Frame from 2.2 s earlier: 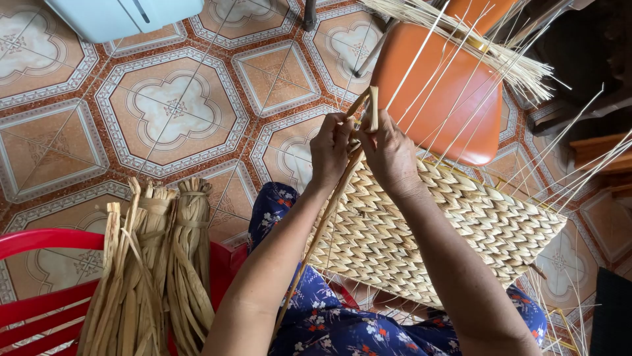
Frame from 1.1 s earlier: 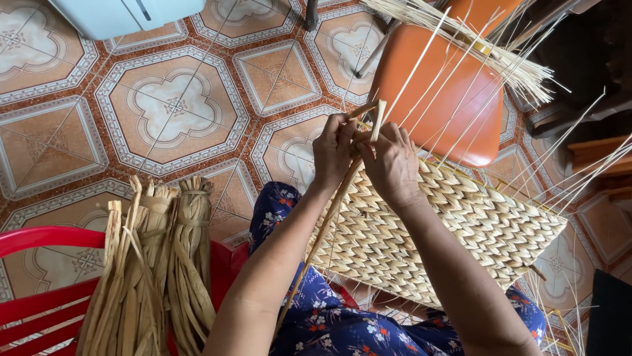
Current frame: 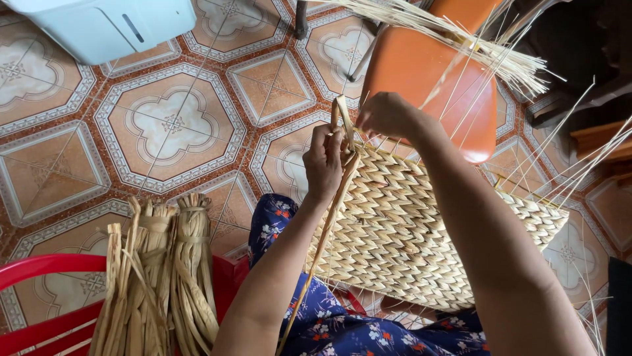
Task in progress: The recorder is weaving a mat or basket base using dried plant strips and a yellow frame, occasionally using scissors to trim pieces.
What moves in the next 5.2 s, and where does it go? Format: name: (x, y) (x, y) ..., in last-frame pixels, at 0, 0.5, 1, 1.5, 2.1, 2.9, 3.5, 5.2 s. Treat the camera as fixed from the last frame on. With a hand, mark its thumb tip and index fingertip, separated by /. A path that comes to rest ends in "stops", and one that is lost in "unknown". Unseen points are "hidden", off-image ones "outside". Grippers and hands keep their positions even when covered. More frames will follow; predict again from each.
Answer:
woven mat on yellow frame: (425, 227) (426, 228) (427, 227) (427, 230) (427, 232) (432, 222) (453, 251) (425, 255)
long dried plant strip: (328, 222) (328, 222) (328, 222) (328, 222) (328, 222) (237, 163) (369, 174) (304, 265)
short dried plant strip: (342, 114) (343, 119) (335, 143) (343, 140) (368, 150) hidden hidden hidden
left hand: (338, 133)/(339, 133) (341, 133)/(341, 135) (333, 135)/(336, 132) (338, 136)/(336, 134) (340, 138)/(340, 138) (344, 140)/(342, 137) (354, 178)/(353, 158) (297, 176)/(296, 159)
right hand: (360, 123)/(355, 123) (358, 146)/(350, 149) (375, 145)/(377, 145) (358, 137)/(360, 133) (382, 153)/(382, 152) (383, 117)/(379, 114) (479, 274)/(477, 266) unknown

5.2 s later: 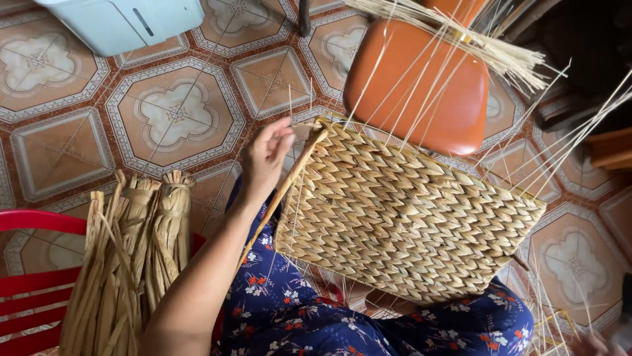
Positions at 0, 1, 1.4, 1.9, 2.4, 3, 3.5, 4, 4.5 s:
woven mat on yellow frame: (405, 216) (386, 206) (414, 211) (408, 214) (407, 219) (448, 250) (428, 239) (418, 227) (418, 226)
long dried plant strip: (281, 190) (281, 190) (281, 190) (376, 137) (367, 142) hidden hidden hidden (335, 127)
metal scissors: hidden (322, 140) (578, 239) outside outside hidden hidden hidden hidden
left hand: (290, 135)/(290, 122) (305, 113)/(298, 113) (329, 153)/(322, 121) (345, 132)/(346, 125) (338, 135)/(339, 131) (340, 150)/(344, 148) (334, 144)/(344, 145) (343, 149)/(347, 144) (346, 148)/(349, 145)

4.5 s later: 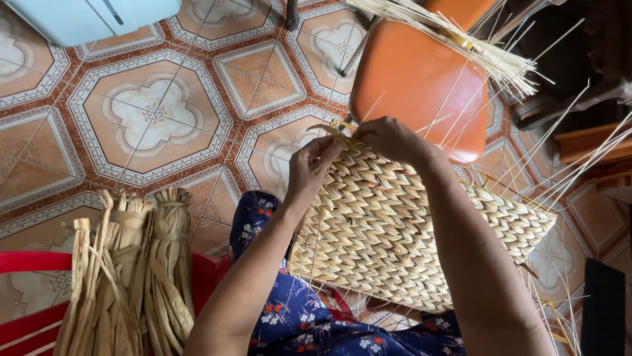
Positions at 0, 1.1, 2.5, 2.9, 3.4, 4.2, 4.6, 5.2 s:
long dried plant strip: (331, 132) (333, 138) (343, 144) (340, 137) (342, 135) (361, 119) (466, 124) (377, 74)
left hand: (338, 149)/(340, 144) (339, 145)/(334, 140) (336, 148)/(340, 148) (334, 146)/(339, 146) (334, 148)/(339, 152) (353, 134)/(350, 126) (355, 130)/(354, 135) (337, 135)/(339, 135)
right hand: (361, 137)/(354, 137) (357, 135)/(357, 146) (353, 148)/(344, 139) (356, 138)/(355, 133) (353, 137)/(354, 128) (369, 119)/(372, 116) (367, 126)/(363, 128) (388, 61)/(396, 45)

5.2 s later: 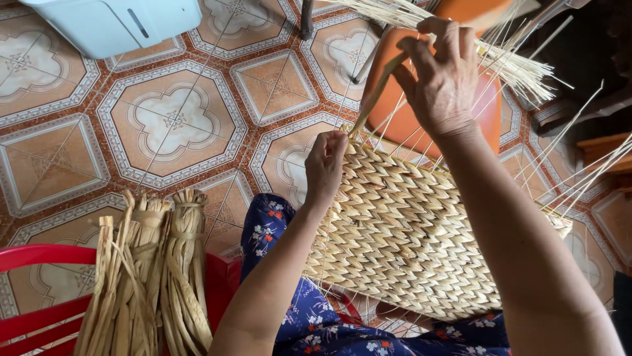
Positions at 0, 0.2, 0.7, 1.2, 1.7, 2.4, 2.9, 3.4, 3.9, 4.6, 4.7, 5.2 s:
long dried plant strip: (383, 81) (370, 91) (377, 83) (384, 85) (374, 92) (374, 88) (375, 89) (374, 88) (380, 91) (342, 141) (332, 155) (306, 110)
left hand: (343, 138)/(345, 139) (349, 140)/(349, 132) (354, 147)/(350, 137) (354, 151)/(346, 140) (355, 155)/(345, 143) (352, 152)/(345, 141) (353, 152)/(343, 141) (352, 151)/(350, 145) (355, 148)/(346, 148) (318, 170)/(320, 177) (293, 179)/(299, 187) (271, 119)/(280, 113)
right hand: (395, 67)/(404, 52) (376, 69)/(382, 58) (380, 70)/(369, 82) (369, 110)/(367, 111) (365, 123)/(366, 124) (361, 128)/(363, 127) (360, 132)/(359, 135) (356, 141)/(357, 136) (357, 138)/(351, 132) (362, 122)/(359, 123) (365, 117)/(361, 116) (347, 150)/(343, 137)

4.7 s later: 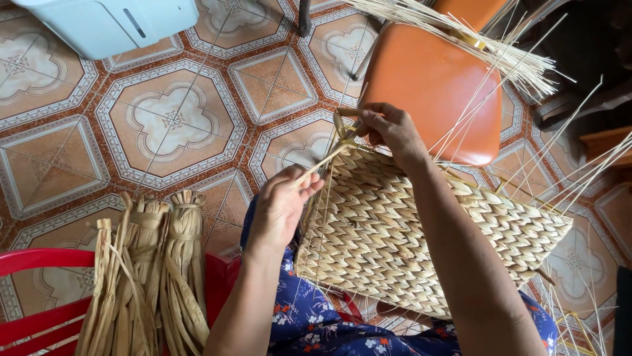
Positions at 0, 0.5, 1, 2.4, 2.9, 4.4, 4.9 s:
woven mat on yellow frame: (423, 232) (426, 236) (428, 232) (418, 219) (419, 224) (422, 214) (424, 215)
long dried plant strip: (331, 153) (298, 109) (354, 73) (369, 188) (334, 110) (393, 160) (413, 173)
left hand: (290, 179)/(297, 188) (262, 120)/(272, 113) (355, 151)/(347, 126) (330, 125)/(336, 116) (340, 125)/(341, 127) (354, 118)/(361, 112) (361, 138)/(350, 138)
right hand: (365, 112)/(361, 112) (346, 148)/(342, 134) (363, 128)/(360, 129) (393, 239)/(385, 231) (357, 107)/(346, 97) (434, 203)/(425, 211) (448, 198)/(443, 193)

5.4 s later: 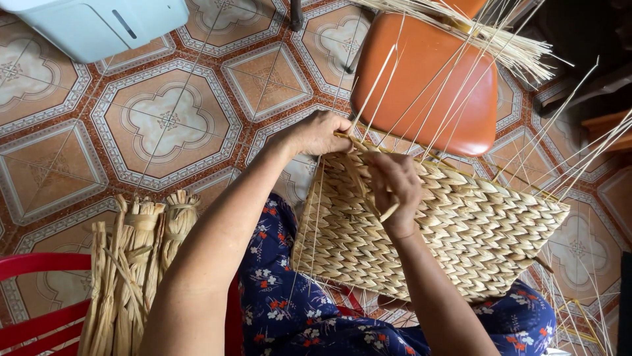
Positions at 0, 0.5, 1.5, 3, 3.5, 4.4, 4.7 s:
woven mat on yellow frame: (420, 222) (417, 221) (417, 227) (407, 233) (405, 232) (398, 231) (395, 218)
long dried plant strip: (365, 193) (351, 195) (356, 190) (327, 144) (366, 122) (406, 125) (406, 125)
left hand: (351, 150)/(343, 147) (342, 132)/(339, 143) (341, 135)/(338, 137) (305, 143)/(307, 132) (324, 142)/(321, 134) (303, 167)/(292, 144) (309, 210)/(311, 192)
right hand: (371, 165)/(376, 161) (359, 176)/(352, 150) (352, 172)/(360, 158) (350, 139)/(344, 141) (373, 155)/(383, 154) outside outside

